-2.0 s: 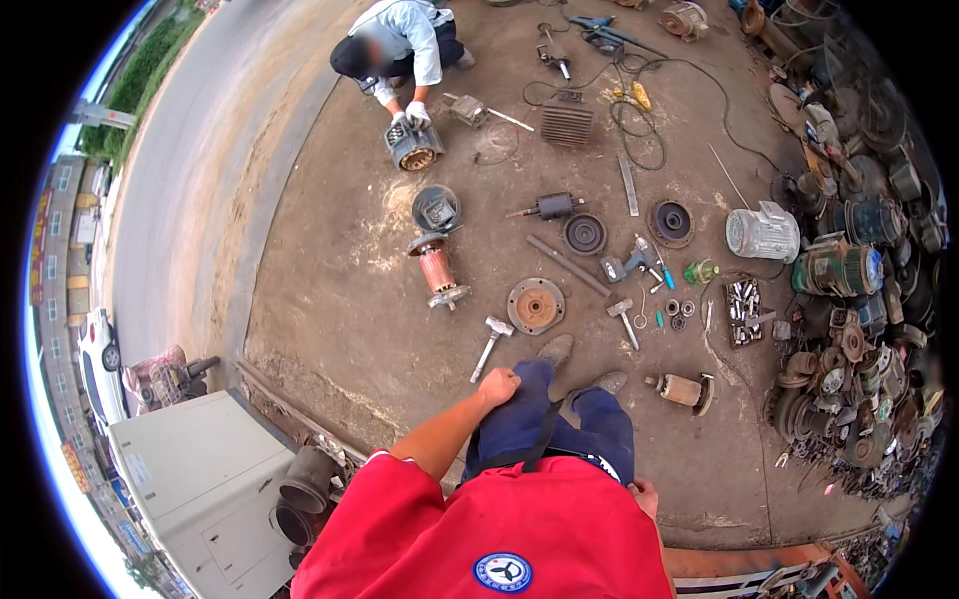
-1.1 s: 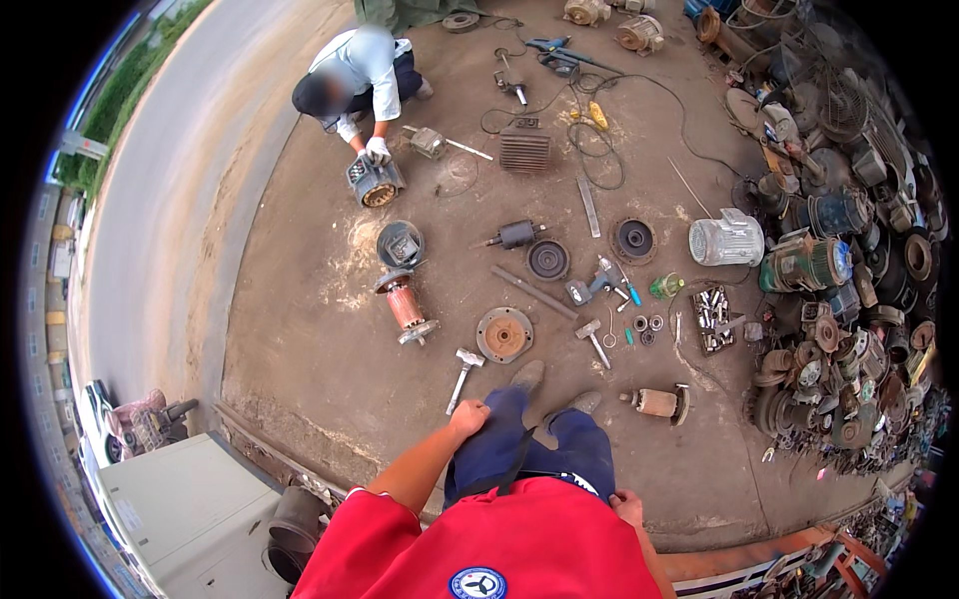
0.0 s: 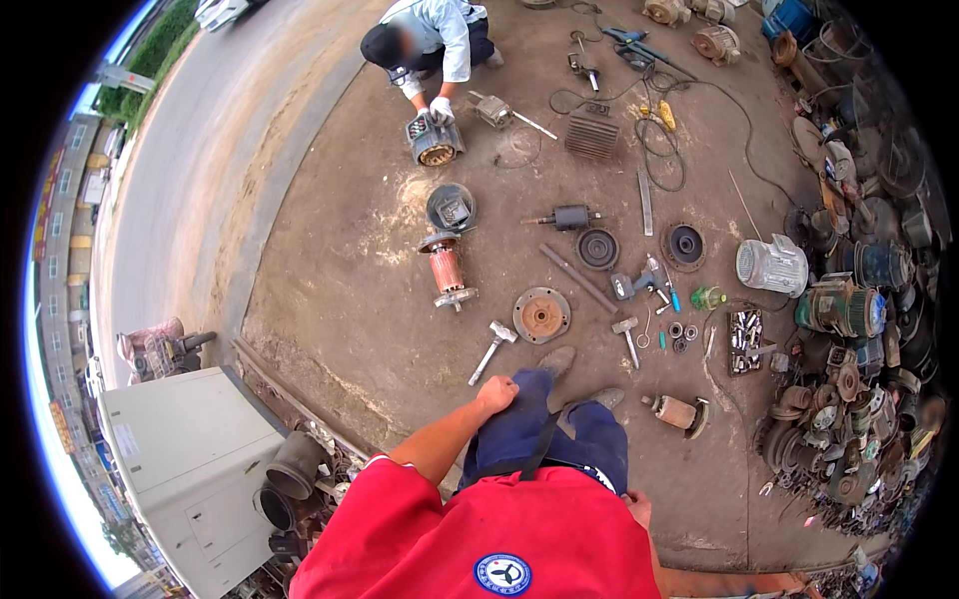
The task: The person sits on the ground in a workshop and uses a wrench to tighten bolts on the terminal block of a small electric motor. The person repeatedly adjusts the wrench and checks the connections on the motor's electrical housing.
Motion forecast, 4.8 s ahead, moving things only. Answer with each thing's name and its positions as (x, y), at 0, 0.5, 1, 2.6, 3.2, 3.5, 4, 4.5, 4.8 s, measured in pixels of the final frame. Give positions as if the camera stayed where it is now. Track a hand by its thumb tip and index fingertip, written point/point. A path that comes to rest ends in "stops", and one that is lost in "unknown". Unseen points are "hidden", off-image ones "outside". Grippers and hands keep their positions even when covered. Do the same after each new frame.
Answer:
left hand: (516, 389)/(514, 389) (511, 394)/(514, 400) (489, 392)/(497, 398) (502, 381)/(501, 386) (508, 387)/(504, 389) (502, 388)/(502, 392) (567, 383)/(563, 384) (626, 305)/(623, 303) (633, 286)/(632, 281)
right hand: (622, 495)/(627, 493) (618, 498)/(623, 497) (609, 500)/(613, 497) (608, 526)/(594, 526) (619, 522)/(609, 526) (619, 529)/(613, 530) (632, 465)/(630, 463) (626, 447)/(632, 438) (626, 435)/(631, 427)

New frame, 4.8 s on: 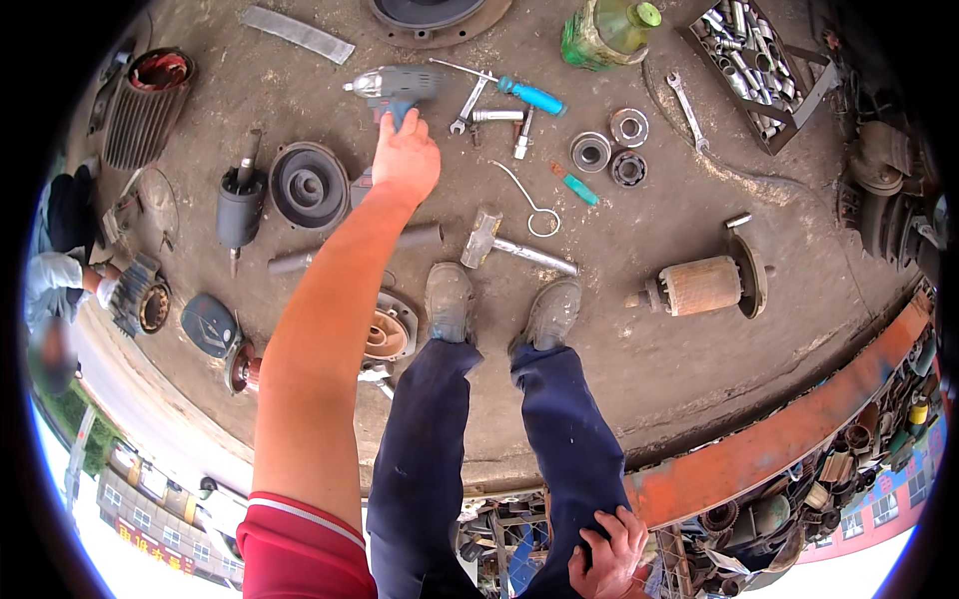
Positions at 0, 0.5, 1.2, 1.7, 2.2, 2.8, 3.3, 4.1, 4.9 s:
small silver open-end wrench: (470, 102) (469, 101) (472, 471) (400, 566) (301, 575) (182, 468) (156, 408) (144, 333) (139, 320)
gray and blue cordless impact driver: (393, 108) (380, 131) stops
left hand: (423, 154)/(418, 141) (461, 136)/(446, 128) (496, 499)/(496, 498) (420, 578)/(427, 571) (295, 564)/(305, 569) (200, 489)/(203, 489) (161, 420)/(162, 416) (142, 331)/(125, 329) (147, 319)/(122, 315)
right hand: (580, 550)/(586, 530) (570, 551)/(577, 532) (586, 499)/(590, 478) (400, 574)/(405, 568) (304, 578)/(307, 573) (190, 475)/(193, 471) (164, 414)/(167, 413) (149, 341)/(152, 337) (145, 319)/(151, 316)

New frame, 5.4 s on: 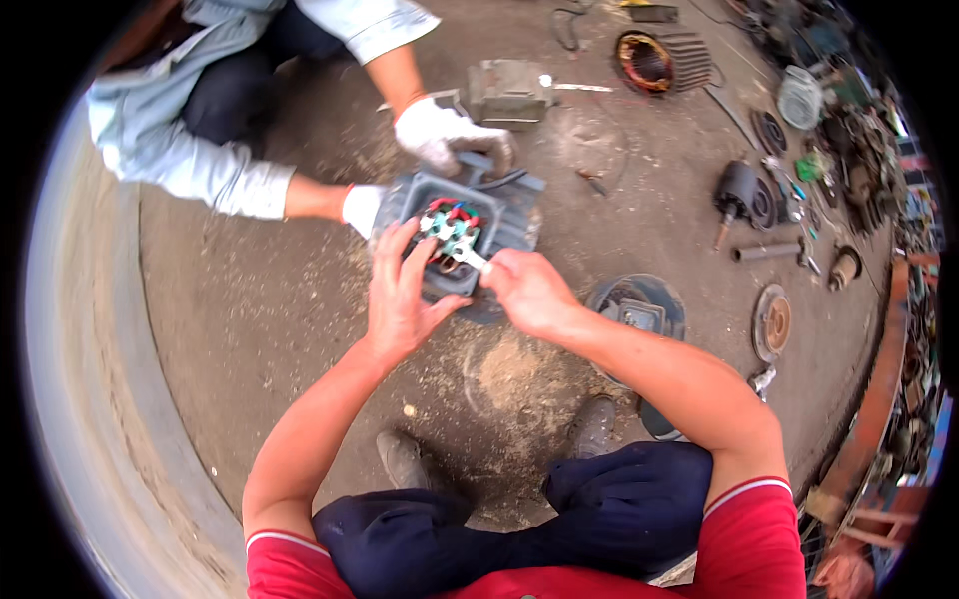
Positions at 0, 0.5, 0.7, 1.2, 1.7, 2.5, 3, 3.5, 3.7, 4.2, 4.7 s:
small silver open-end wrench: (478, 262) (494, 270) (495, 268) (492, 267) (494, 268) (494, 263) (492, 270) (495, 268) (494, 261) (495, 262) (502, 234)
left hand: (457, 302)/(433, 242) (467, 311)/(454, 270) (467, 311)/(453, 267) (473, 314)/(454, 268) (480, 313)/(456, 269) (477, 301)/(458, 263) (478, 301)/(457, 264) (479, 302)/(457, 267) stops
right hand: (483, 270)/(491, 285) (496, 276)/(499, 290) (495, 273)/(501, 285) (494, 276)/(500, 294) (495, 275)/(498, 293) (501, 270)/(511, 276) (497, 277)/(500, 295) (495, 274)/(501, 291) (498, 267)/(509, 275) (505, 266)/(513, 282) (508, 236)/(527, 252)

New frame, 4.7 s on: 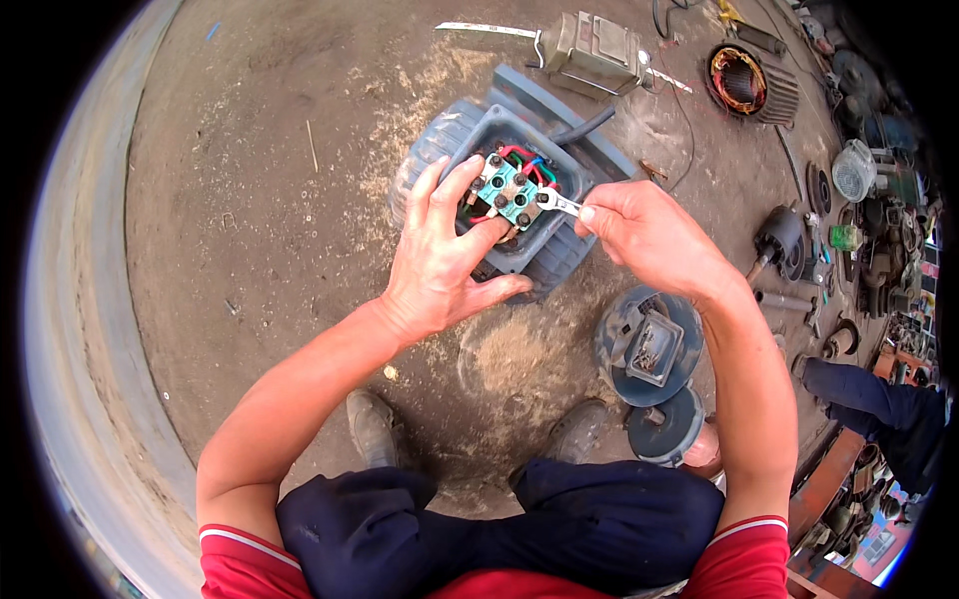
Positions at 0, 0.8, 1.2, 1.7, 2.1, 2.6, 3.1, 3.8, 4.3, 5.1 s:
small silver open-end wrench: (572, 208) (574, 210) (571, 212) (570, 210) (572, 216) (568, 199) (570, 214) (562, 193) (563, 198) (558, 191)
right hand: (581, 214)/(593, 237) (584, 214)/(593, 237) (581, 217)/(589, 241) (580, 215)/(589, 236) (576, 219)/(584, 243) (581, 202)/(607, 213) (581, 217)/(594, 237) (581, 191)/(597, 203) (572, 198)/(584, 212) (571, 196)/(582, 202)

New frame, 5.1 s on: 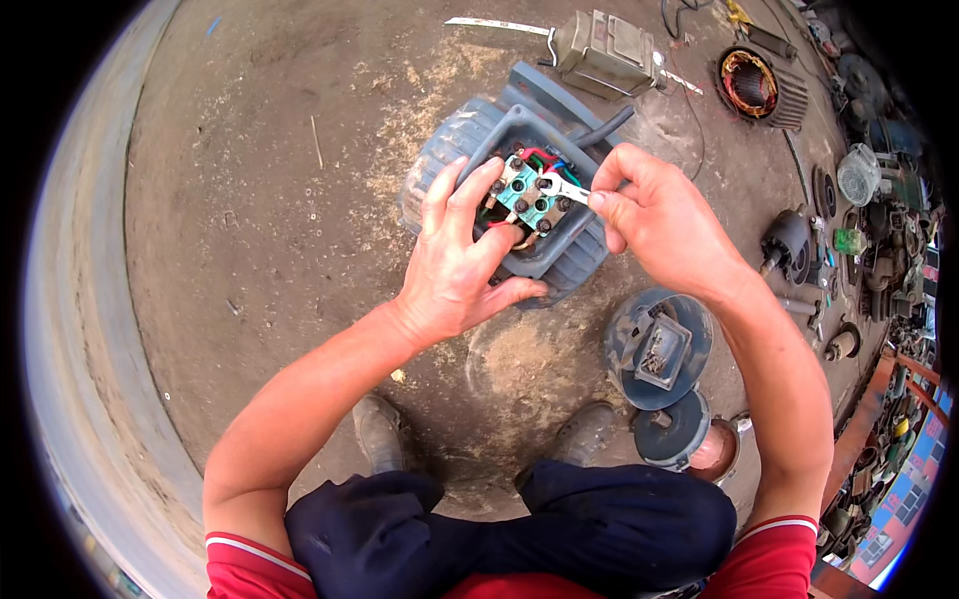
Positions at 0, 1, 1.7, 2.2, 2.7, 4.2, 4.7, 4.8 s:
small silver open-end wrench: (581, 196) (579, 206) (586, 204) (567, 221) (564, 207) (563, 231) (565, 223) (563, 223)
right hand: (595, 202)/(605, 208) (591, 215)/(593, 216) (594, 216)/(596, 214) (586, 226)/(591, 221) (583, 203)/(598, 199) (579, 249)/(578, 241) (583, 233)/(586, 229) (583, 236)/(584, 232)

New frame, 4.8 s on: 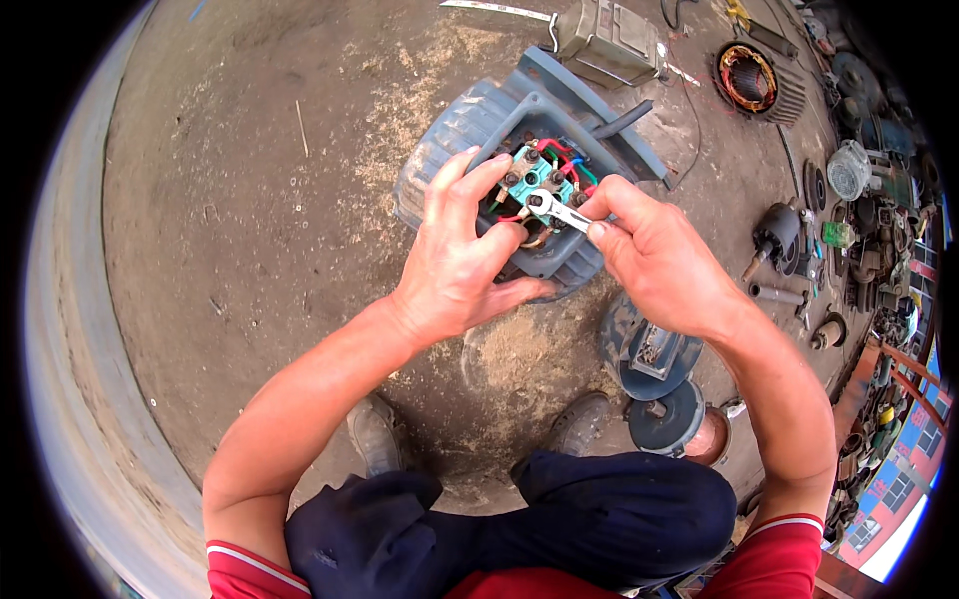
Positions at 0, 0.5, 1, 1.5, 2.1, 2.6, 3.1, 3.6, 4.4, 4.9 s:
small silver open-end wrench: (572, 217) (575, 216) (636, 239) (548, 270) (515, 281) (539, 270) (533, 272) (531, 274) (537, 276) (546, 266)
blue-gray electric motor with open terminal box: (524, 183) (520, 183) (527, 191) (512, 203) (530, 207) stops
left hand: (530, 286)/(517, 237) (528, 290)/(522, 238) (430, 158)/(438, 175) (420, 216)/(428, 216) (486, 287)/(451, 145) (482, 306)/(465, 156) (515, 297)/(479, 172) (525, 276)/(475, 172) (530, 273)/(480, 178) (532, 276)/(483, 176)
right hand: (594, 231)/(594, 226) (592, 230)/(596, 228) (635, 256)/(627, 257) (556, 285)/(548, 290) (520, 291)/(511, 297) (544, 285)/(538, 295) (541, 279)/(520, 297) (540, 281)/(522, 305) (539, 282)/(522, 314) (551, 274)/(560, 293)

